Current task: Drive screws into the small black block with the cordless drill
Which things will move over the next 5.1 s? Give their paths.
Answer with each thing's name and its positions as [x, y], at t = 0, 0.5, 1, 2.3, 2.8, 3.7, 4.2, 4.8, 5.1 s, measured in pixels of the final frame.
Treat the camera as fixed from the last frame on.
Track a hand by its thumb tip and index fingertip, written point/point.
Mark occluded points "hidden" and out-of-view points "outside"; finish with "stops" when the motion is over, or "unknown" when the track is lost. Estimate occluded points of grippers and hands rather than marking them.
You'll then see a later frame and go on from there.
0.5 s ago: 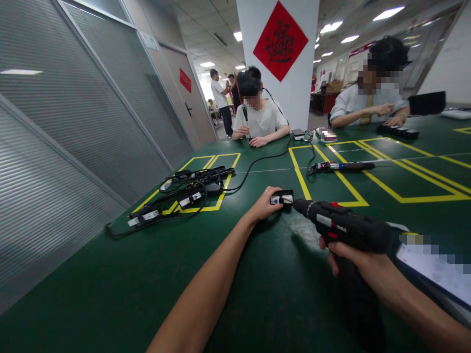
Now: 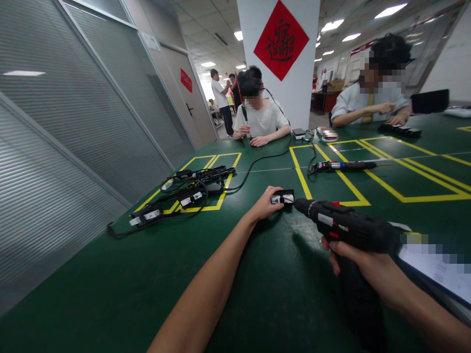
left hand: [282, 205]/[285, 191] [282, 205]/[285, 190] [280, 196]/[285, 190] [282, 200]/[285, 191] stops
right hand: [332, 241]/[327, 248] [332, 240]/[327, 247] [332, 241]/[328, 247] [335, 243]/[332, 252] [332, 241]/[327, 247] [326, 241]/[331, 263] [326, 241]/[328, 257] [327, 241]/[330, 261] [327, 241]/[326, 252]

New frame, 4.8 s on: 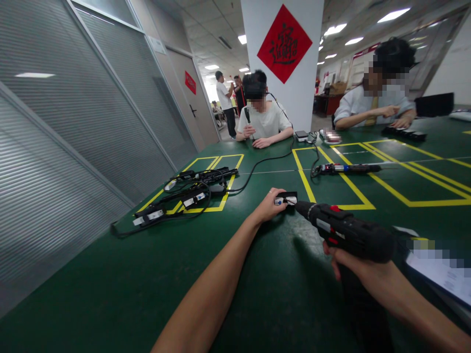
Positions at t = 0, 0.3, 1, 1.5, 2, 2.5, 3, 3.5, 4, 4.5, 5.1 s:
right hand: [330, 245]/[334, 266] [330, 245]/[330, 257] [333, 246]/[330, 256] [332, 246]/[331, 255] [332, 244]/[328, 253] [332, 244]/[328, 253] [332, 244]/[328, 254] [333, 243]/[329, 254] [333, 243]/[328, 253] [332, 243]/[329, 253] [332, 244]/[332, 259]

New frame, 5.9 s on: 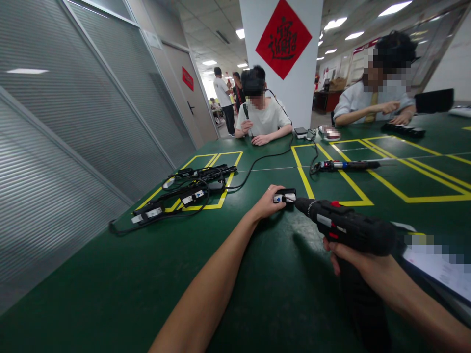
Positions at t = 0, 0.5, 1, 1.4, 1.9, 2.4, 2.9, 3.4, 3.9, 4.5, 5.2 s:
right hand: [329, 239]/[328, 251] [329, 243]/[326, 251] [333, 246]/[330, 253] [334, 244]/[331, 248] [332, 243]/[327, 246] [332, 242]/[327, 244] [325, 240]/[330, 262] [328, 240]/[323, 250] [327, 240]/[324, 248] [327, 240]/[325, 249] [326, 240]/[326, 255]

